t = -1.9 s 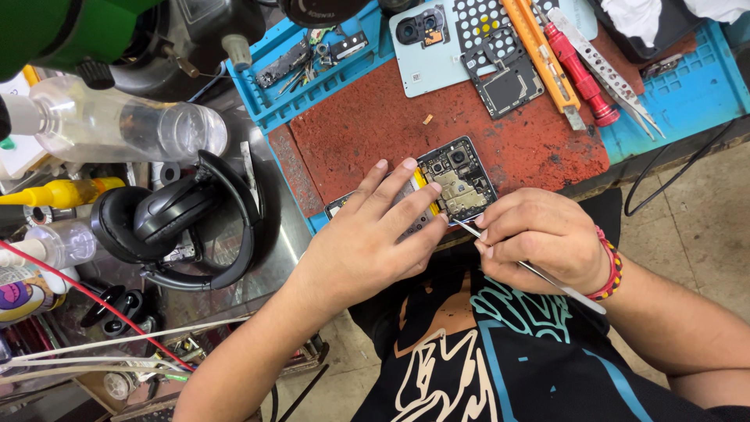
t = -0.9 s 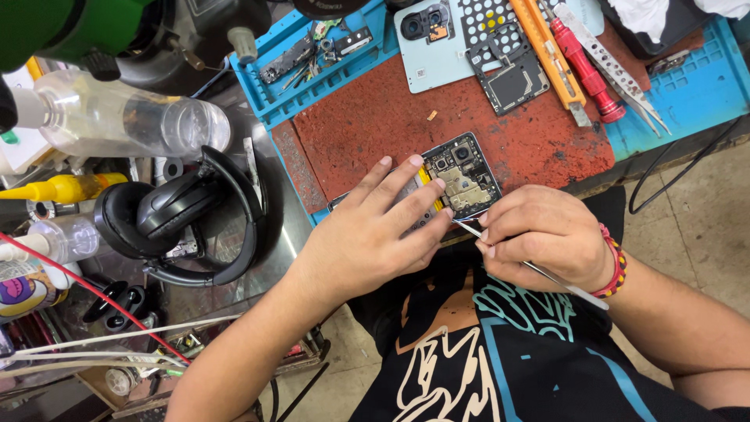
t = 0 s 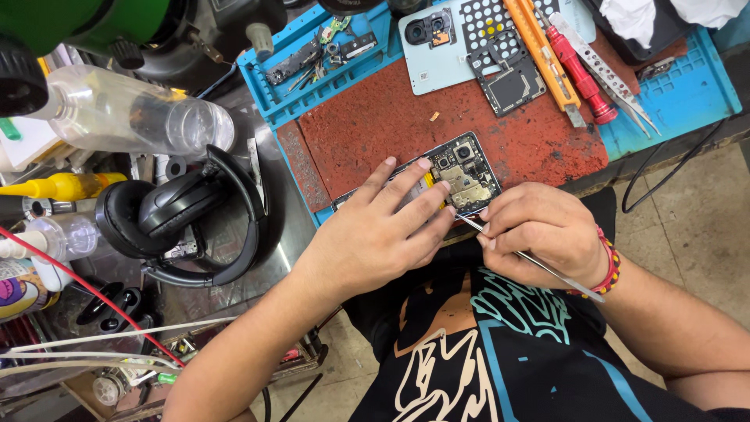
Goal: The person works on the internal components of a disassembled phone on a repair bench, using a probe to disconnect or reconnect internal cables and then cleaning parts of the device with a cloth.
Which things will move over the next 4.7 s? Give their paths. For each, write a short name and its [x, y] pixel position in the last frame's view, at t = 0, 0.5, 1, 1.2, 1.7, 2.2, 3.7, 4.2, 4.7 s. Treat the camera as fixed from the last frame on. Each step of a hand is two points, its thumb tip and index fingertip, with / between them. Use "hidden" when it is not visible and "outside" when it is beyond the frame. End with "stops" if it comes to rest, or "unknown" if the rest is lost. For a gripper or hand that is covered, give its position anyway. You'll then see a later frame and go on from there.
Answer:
slim metal tweezers: [529, 258] [530, 256] [529, 254] [530, 256] [536, 256] [545, 253] [561, 253] stops
left hand: [432, 245]/[445, 210] [433, 243]/[443, 210] [433, 243]/[447, 216] [433, 244]/[447, 215] [431, 250]/[448, 214] [431, 250]/[451, 214] [435, 241]/[452, 215] [425, 251]/[429, 225] [403, 259]/[396, 229]
right hand: [478, 240]/[498, 242] [480, 235]/[500, 241] [479, 237]/[499, 239] [479, 239]/[499, 241] [483, 238]/[504, 241] [490, 238]/[512, 242] [503, 237]/[526, 241] [510, 229]/[534, 233] [520, 216]/[528, 223]

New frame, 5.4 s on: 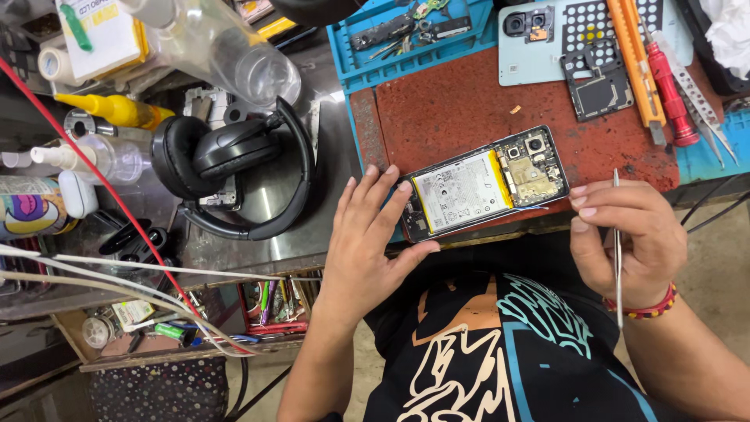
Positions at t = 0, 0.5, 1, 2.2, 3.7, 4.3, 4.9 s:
opened smartphone with exposed battery: [483, 185] [477, 180] [480, 185] [468, 120] [460, 175] hidden hidden
slim metal tweezers: [618, 249] [619, 249] [623, 252] [605, 144] [595, 239] [610, 231] [594, 226]
left hand: [436, 248]/[407, 184] [493, 243]/[493, 163] [498, 239]/[498, 158] [426, 151]/[440, 101] [472, 235]/[500, 210] [477, 213]/[492, 192] [476, 227]/[493, 205]
right hand: [580, 209]/[593, 210] [580, 212]/[589, 209] [579, 214]/[588, 212] [537, 128]/[523, 87] [561, 213]/[560, 205] [576, 212]/[577, 197] [555, 214]/[562, 196]

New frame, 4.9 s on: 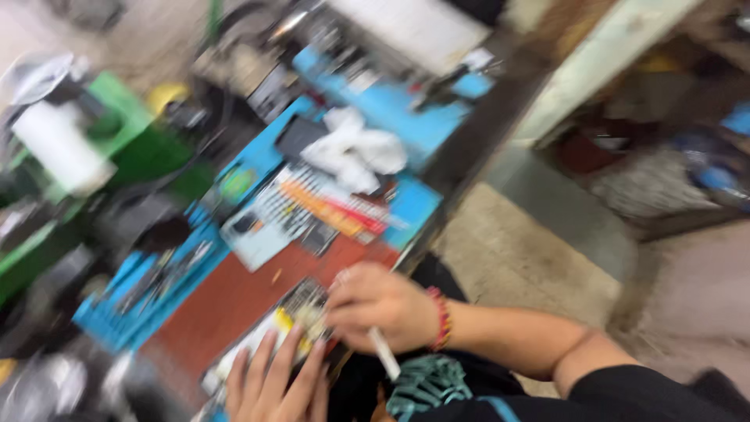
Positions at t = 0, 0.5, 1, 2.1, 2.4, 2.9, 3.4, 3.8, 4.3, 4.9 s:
slim metal tweezers: [368, 325] [374, 332] [372, 332] [366, 335] [362, 334] [372, 338] stops
left hand: [317, 368]/[315, 345] [317, 385]/[313, 356] [317, 389]/[315, 362] [319, 388]/[312, 381] [321, 389]/[314, 361] [319, 388]/[314, 361] [320, 388]/[316, 362] [320, 388]/[317, 359] [322, 381]/[316, 355] [326, 381]/[317, 351]
right hand: [342, 332]/[331, 321] [348, 338]/[333, 330] [346, 340]/[329, 331] [335, 339]/[326, 333] [334, 342]/[322, 332] [353, 346]/[332, 342] [349, 346]/[335, 336] [348, 347]/[336, 338] [346, 352]/[333, 340] [343, 355]/[332, 340]

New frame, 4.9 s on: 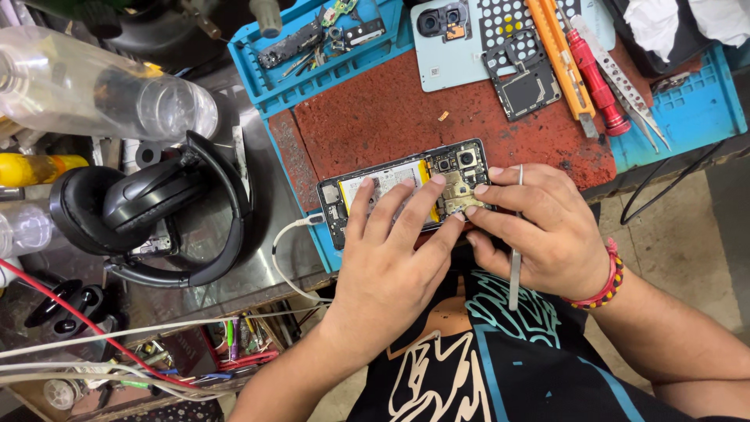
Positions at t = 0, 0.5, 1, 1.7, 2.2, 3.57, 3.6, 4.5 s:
slim metal tweezers: [517, 238] [519, 239] [519, 240] [526, 239] [530, 236] [547, 276] stops
right hand: [473, 232]/[473, 213] [475, 233]/[476, 213] [476, 236]/[475, 216] [484, 227]/[486, 216] [490, 222]/[494, 215] [494, 249]/[514, 254] [493, 248]/[514, 253] [492, 240]/[514, 242]

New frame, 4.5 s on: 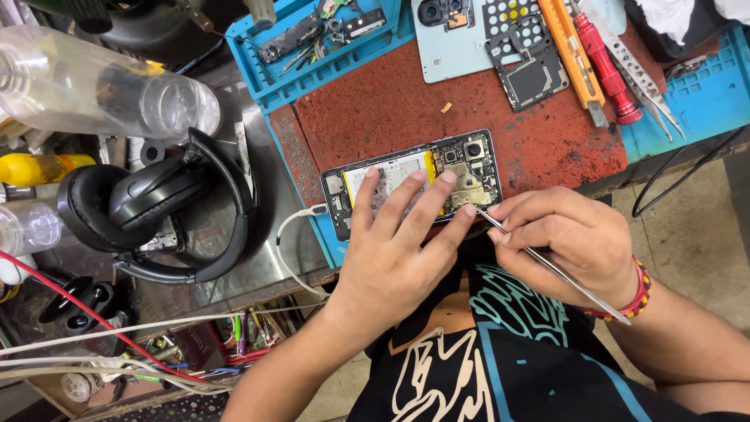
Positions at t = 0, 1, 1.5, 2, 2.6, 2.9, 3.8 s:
slim metal tweezers: [551, 266] [574, 255] [571, 252] [574, 249] [575, 247] [575, 248] [582, 247]
right hand: [493, 234]/[515, 236] [511, 239]/[531, 234] [511, 242]/[530, 238] [510, 240]/[531, 238] [511, 241]/[528, 235] [511, 242]/[530, 237] [518, 229]/[535, 225]

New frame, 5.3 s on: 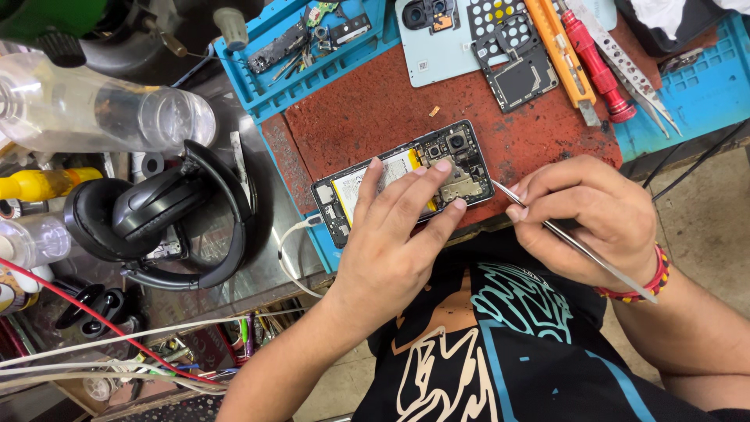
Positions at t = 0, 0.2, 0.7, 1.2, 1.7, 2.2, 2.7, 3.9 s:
slim metal tweezers: [573, 241] [574, 243] [562, 248] [553, 245] [554, 243] [552, 242] [557, 243] [561, 243]
right hand: [512, 211]/[530, 210] [510, 215]/[528, 211] [499, 227]/[518, 227] [492, 227]/[509, 221] [494, 224]/[511, 219] [492, 225]/[508, 219] [495, 226]/[513, 222] [498, 230]/[515, 221]

